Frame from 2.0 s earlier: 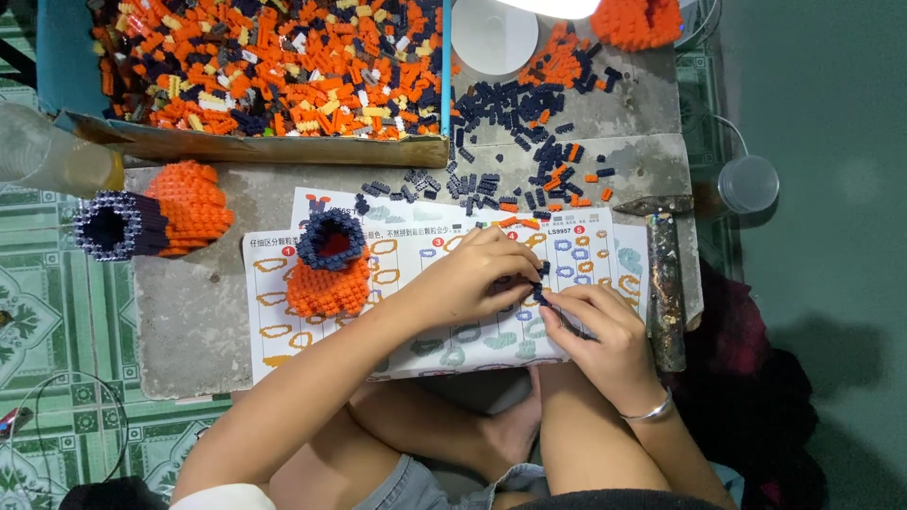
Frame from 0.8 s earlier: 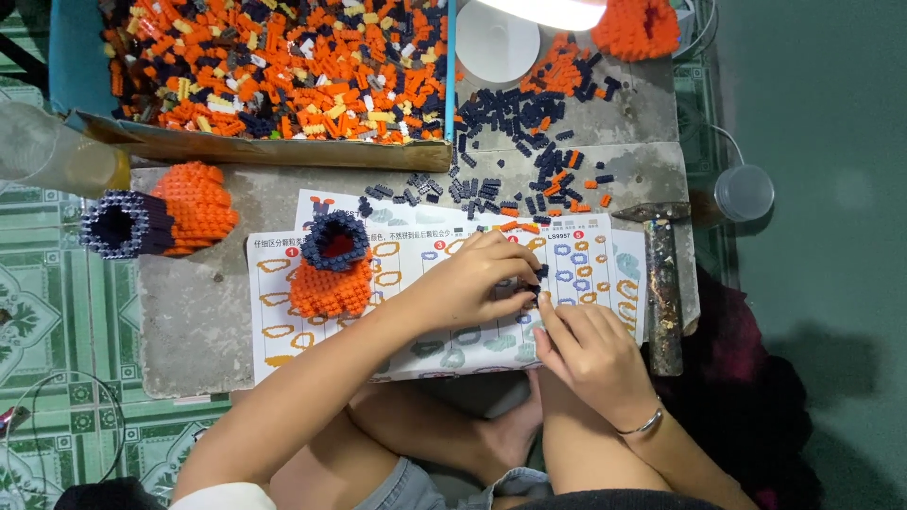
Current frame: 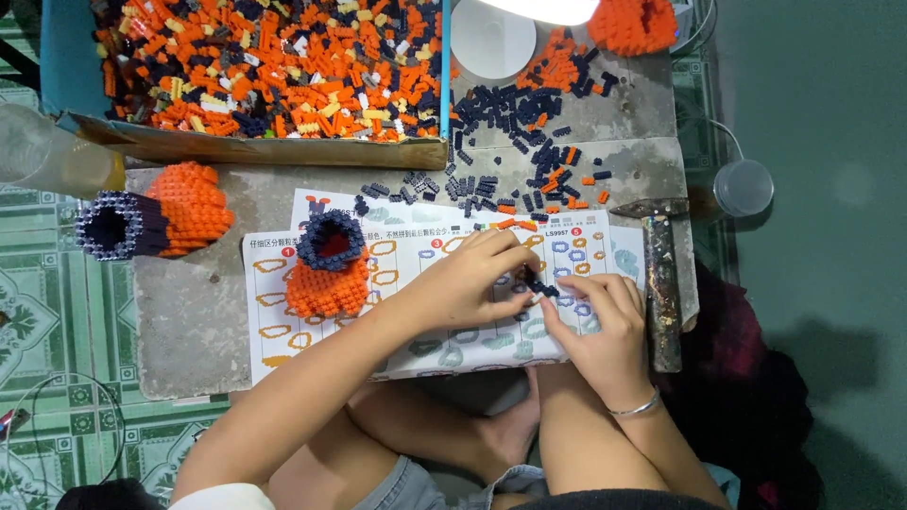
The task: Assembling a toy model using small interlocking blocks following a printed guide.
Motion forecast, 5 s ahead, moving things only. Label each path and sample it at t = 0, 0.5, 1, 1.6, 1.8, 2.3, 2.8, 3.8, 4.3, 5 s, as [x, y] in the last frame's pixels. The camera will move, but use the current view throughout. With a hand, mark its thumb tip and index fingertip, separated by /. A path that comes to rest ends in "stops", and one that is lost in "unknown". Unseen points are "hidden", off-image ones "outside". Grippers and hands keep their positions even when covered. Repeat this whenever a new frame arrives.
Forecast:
left hand: [530, 296]/[533, 272] [529, 301]/[531, 281] [530, 305]/[531, 281] [521, 323]/[531, 252] [524, 322]/[529, 258] [523, 311]/[525, 280] [525, 296]/[520, 265] [521, 288]/[523, 267] [518, 288]/[520, 266] [512, 286]/[515, 266]
right hand: [547, 298]/[560, 284] [549, 298]/[553, 284] [552, 302]/[556, 281] [548, 308]/[557, 284] [544, 303]/[553, 287] [550, 302]/[555, 288] [551, 302]/[555, 289] [558, 303]/[557, 256] [567, 310]/[560, 267] [568, 315]/[556, 288]

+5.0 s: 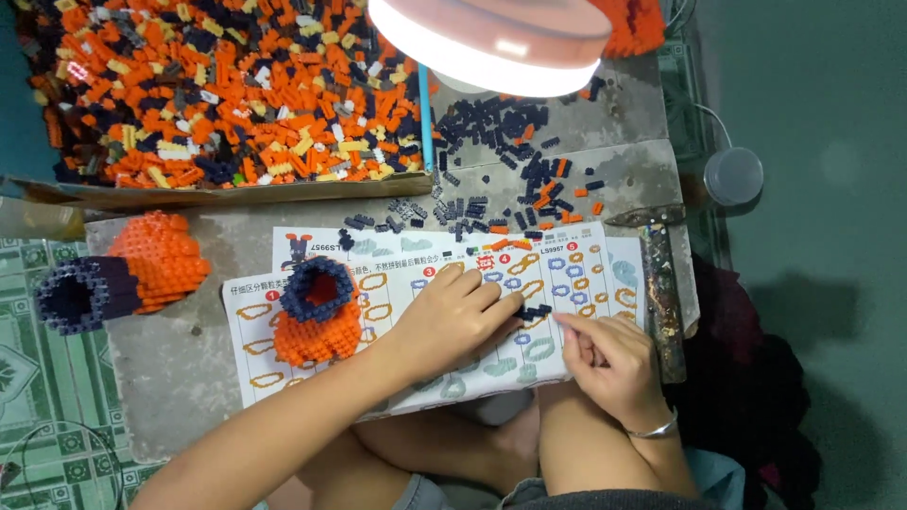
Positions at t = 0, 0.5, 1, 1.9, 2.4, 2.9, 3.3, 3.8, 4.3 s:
left hand: [513, 316]/[515, 296] [513, 313]/[515, 295] [511, 312]/[512, 295] [509, 325]/[529, 304] [508, 327]/[530, 306] [509, 328]/[529, 307] [503, 328]/[522, 310] stops
right hand: [571, 337]/[558, 313] [550, 348]/[531, 325] [553, 349]/[535, 326] [564, 340]/[547, 317] [645, 220]/[643, 194] [601, 236]/[600, 206] [561, 345]/[550, 325] [541, 350]/[537, 335] [544, 347]/[539, 334]

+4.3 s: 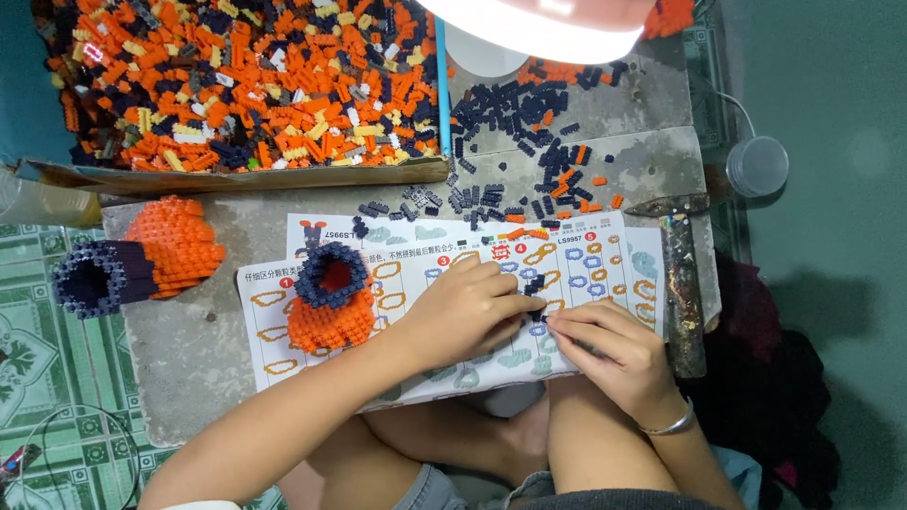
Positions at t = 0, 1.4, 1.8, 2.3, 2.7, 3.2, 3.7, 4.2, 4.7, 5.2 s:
small navy block ring section: [534, 293] [535, 293] [536, 292] [530, 301] [547, 313] [547, 313] [546, 313] [547, 317] stops
left hand: [516, 320]/[535, 304] [519, 321]/[535, 303] [518, 318]/[535, 301] [529, 326]/[526, 311] [533, 324]/[528, 313] [533, 331]/[530, 312] [539, 325]/[526, 311] stops
right hand: [559, 339]/[554, 326] [556, 349]/[551, 333] [555, 345]/[549, 331] [561, 337]/[554, 319] [650, 259]/[652, 220] [628, 174]/[617, 144] [619, 159]/[592, 133] [632, 120]/[615, 54] [612, 137]/[610, 94] [567, 125]/[549, 102]

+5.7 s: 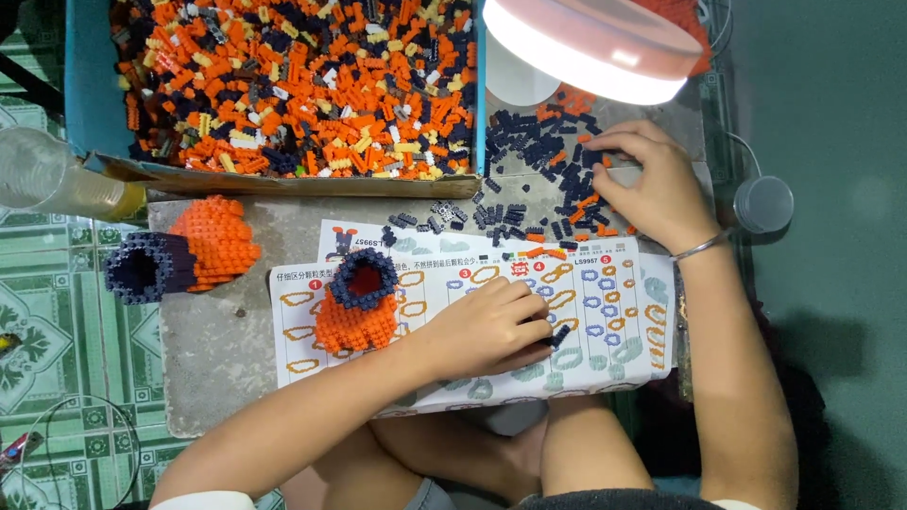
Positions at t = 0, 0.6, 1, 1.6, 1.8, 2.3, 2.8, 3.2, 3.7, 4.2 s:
single navy block: hidden hidden hidden hidden hidden hidden [566, 170] [579, 259] [587, 187] hidden
right hand: [604, 169]/[589, 148] [554, 173]/[545, 151] [554, 197]/[552, 156] [596, 188]/[557, 154] [613, 194]/[562, 165] [572, 166]/[556, 150] [573, 182]/[572, 167] [587, 268]/[608, 202] [592, 192]/[587, 173] [578, 163]/[567, 119]

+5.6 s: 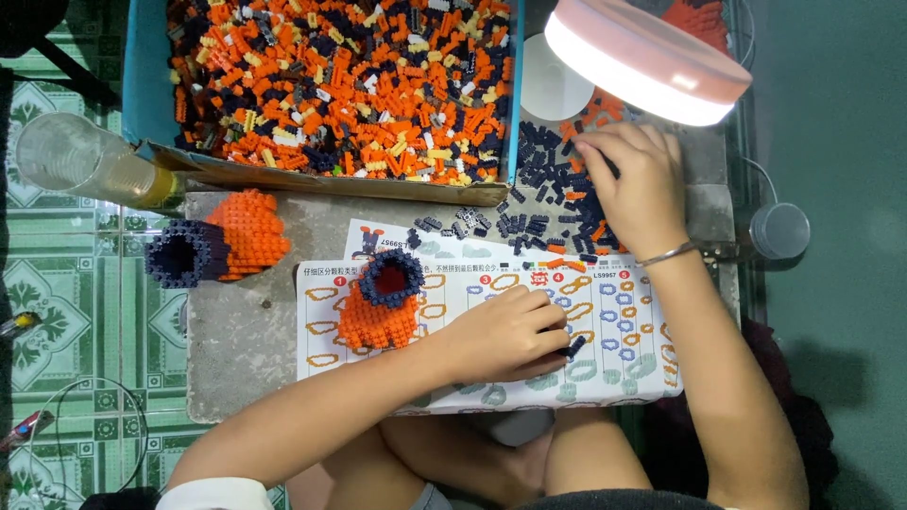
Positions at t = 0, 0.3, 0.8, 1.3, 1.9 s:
right hand: [582, 147]/[577, 144] [556, 149]/[553, 143] [598, 117]/[602, 127] [560, 146]/[561, 138] [552, 141]/[555, 129]

